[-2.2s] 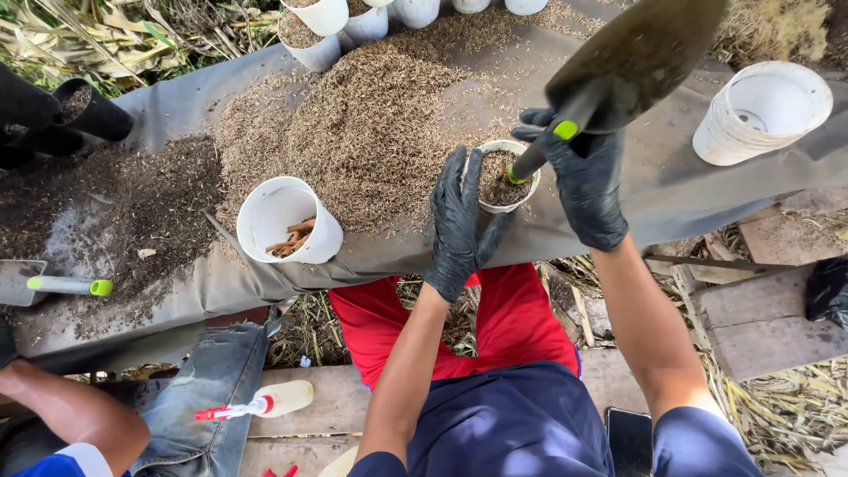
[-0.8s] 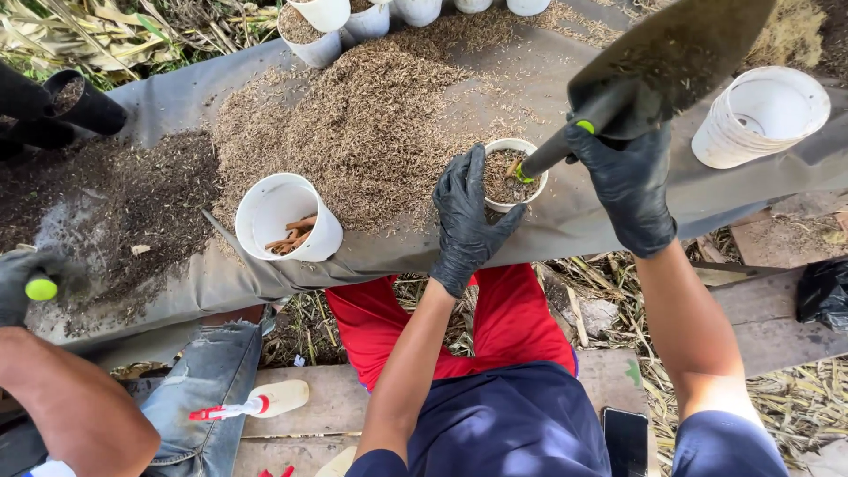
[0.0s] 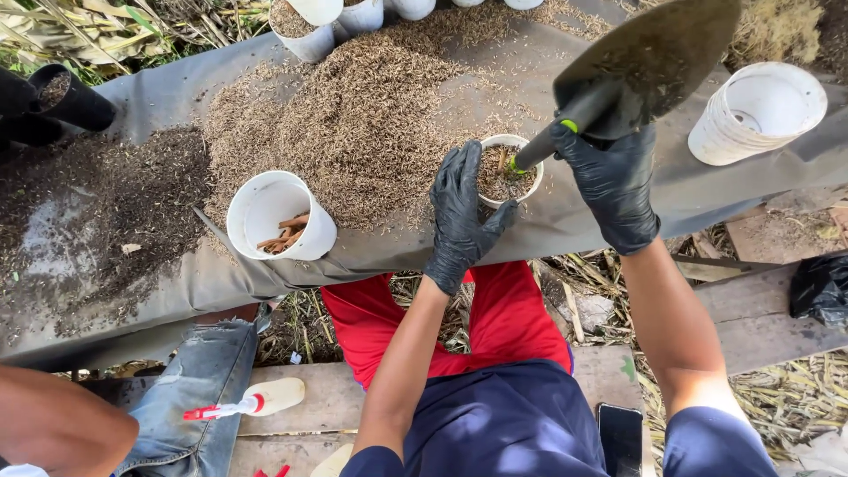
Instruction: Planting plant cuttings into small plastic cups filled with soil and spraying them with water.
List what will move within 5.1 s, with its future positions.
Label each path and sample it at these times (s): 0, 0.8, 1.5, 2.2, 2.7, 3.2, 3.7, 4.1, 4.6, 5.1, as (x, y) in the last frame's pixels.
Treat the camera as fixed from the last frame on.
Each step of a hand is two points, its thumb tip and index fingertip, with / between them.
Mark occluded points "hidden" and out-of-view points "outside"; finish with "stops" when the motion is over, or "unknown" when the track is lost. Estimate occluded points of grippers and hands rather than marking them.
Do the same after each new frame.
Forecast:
garden trowel with gray and green handle: (620, 87) (613, 106) (587, 114) (514, 92) (533, 68) (581, 75) (618, 80) (627, 90) (593, 102) (544, 112)
right hand: (550, 126)/(587, 86) (551, 145)/(593, 100) (540, 163)/(574, 117) (497, 129)/(520, 106) (510, 106)/(535, 82) (535, 106)/(554, 94) (550, 122)/(572, 115) (561, 131)/(592, 96) (548, 149)/(578, 108) (511, 153)/(536, 116)

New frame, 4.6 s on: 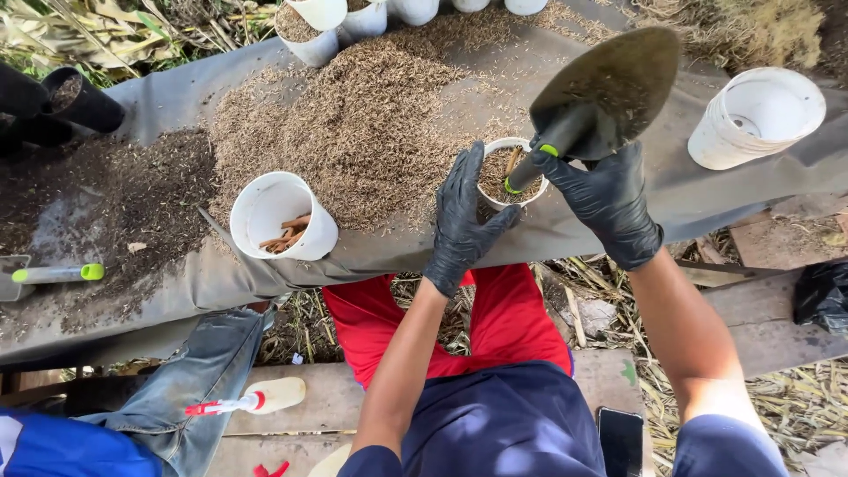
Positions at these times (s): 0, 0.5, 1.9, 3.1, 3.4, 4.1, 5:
garden trowel with gray and green handle: (592, 106) (544, 115) (563, 52) (567, 119) (551, 131) (515, 111) (533, 66)
right hand: (548, 152)/(578, 112) (511, 155)/(535, 119) (530, 106)/(550, 76) (550, 157)/(567, 132) (531, 167)/(547, 139) (504, 159)/(527, 116) (508, 121)/(524, 92)

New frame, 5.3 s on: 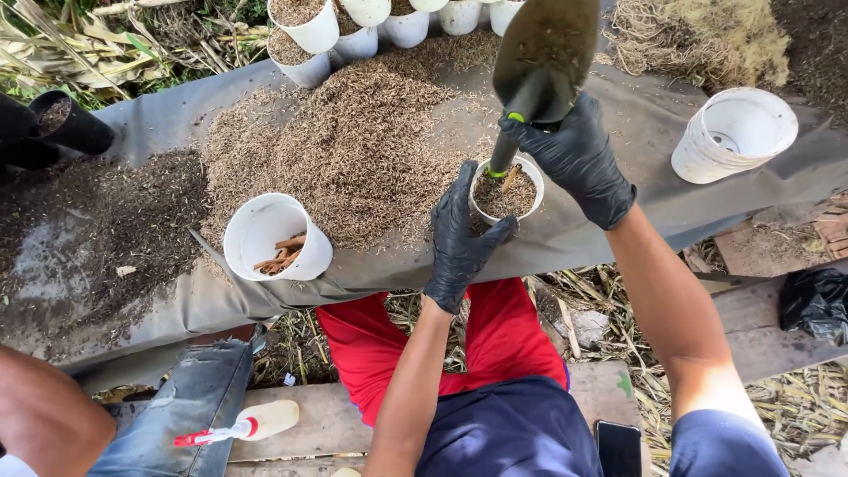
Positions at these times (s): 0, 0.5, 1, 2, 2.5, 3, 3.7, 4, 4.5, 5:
garden trowel with gray and green handle: (539, 73) (553, 83) (568, 94) (518, 113) (549, 130) (593, 116) (546, 77) (528, 82) (516, 118) (545, 138)
right hand: (507, 119)/(525, 95) (522, 125)/(540, 101) (530, 138)/(550, 120) (502, 158)/(519, 131) (529, 172)/(549, 141) (552, 158)/(574, 132) (513, 121)/(526, 97) (497, 132)/(511, 110) (495, 166)/(508, 130) (524, 181)/(538, 149)

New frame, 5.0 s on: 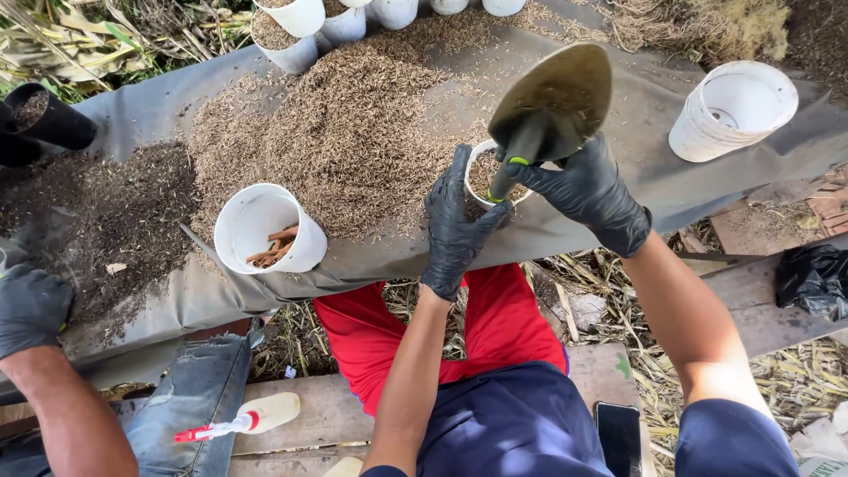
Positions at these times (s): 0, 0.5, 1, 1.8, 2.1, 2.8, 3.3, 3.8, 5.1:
garden trowel with gray and green handle: (543, 117) (586, 91) (597, 89) (569, 50) (546, 50) (506, 73) (539, 93) (600, 85) (591, 40)
left hand: (511, 205)/(464, 147) (512, 203)/(465, 145) (512, 203)/(463, 145) (510, 197)/(464, 146) (511, 197)/(464, 145) (511, 202)/(466, 144) (512, 201)/(467, 143) (511, 201)/(465, 143) (528, 201)/(466, 143)
right hand: (522, 162)/(536, 129) (530, 146)/(550, 113) (537, 146)/(554, 112) (522, 101)/(532, 84) (507, 99)/(517, 85) (493, 136)/(504, 102) (515, 146)/(527, 115) (538, 143)/(553, 122) (571, 81)/(614, 53)

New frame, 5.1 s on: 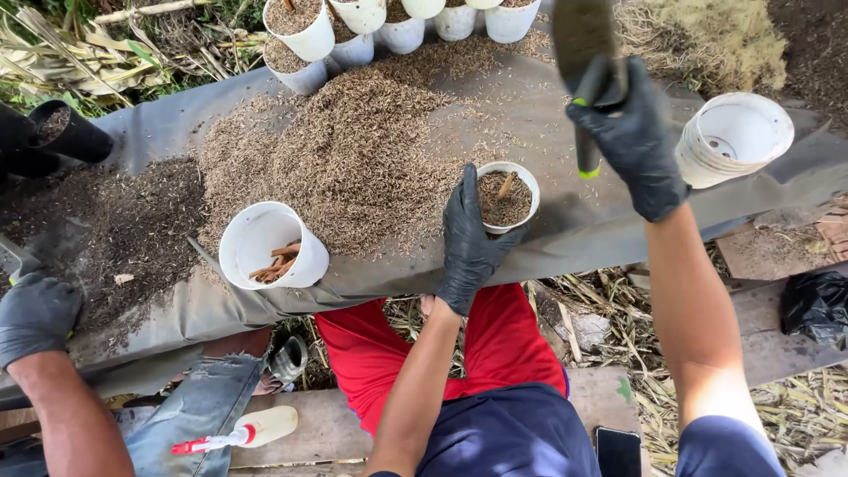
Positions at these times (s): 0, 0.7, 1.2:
garden trowel with gray and green handle: (587, 73) (419, 125) (491, 111)
white plastic cup with soil and a cutting: (504, 199) (404, 217) (425, 195)
left hand: (525, 225)/(464, 168) (432, 236)/(355, 192) (455, 222)/(384, 170)
right hand: (568, 111)/(610, 86) (425, 141)/(427, 104) (498, 132)/(514, 108)

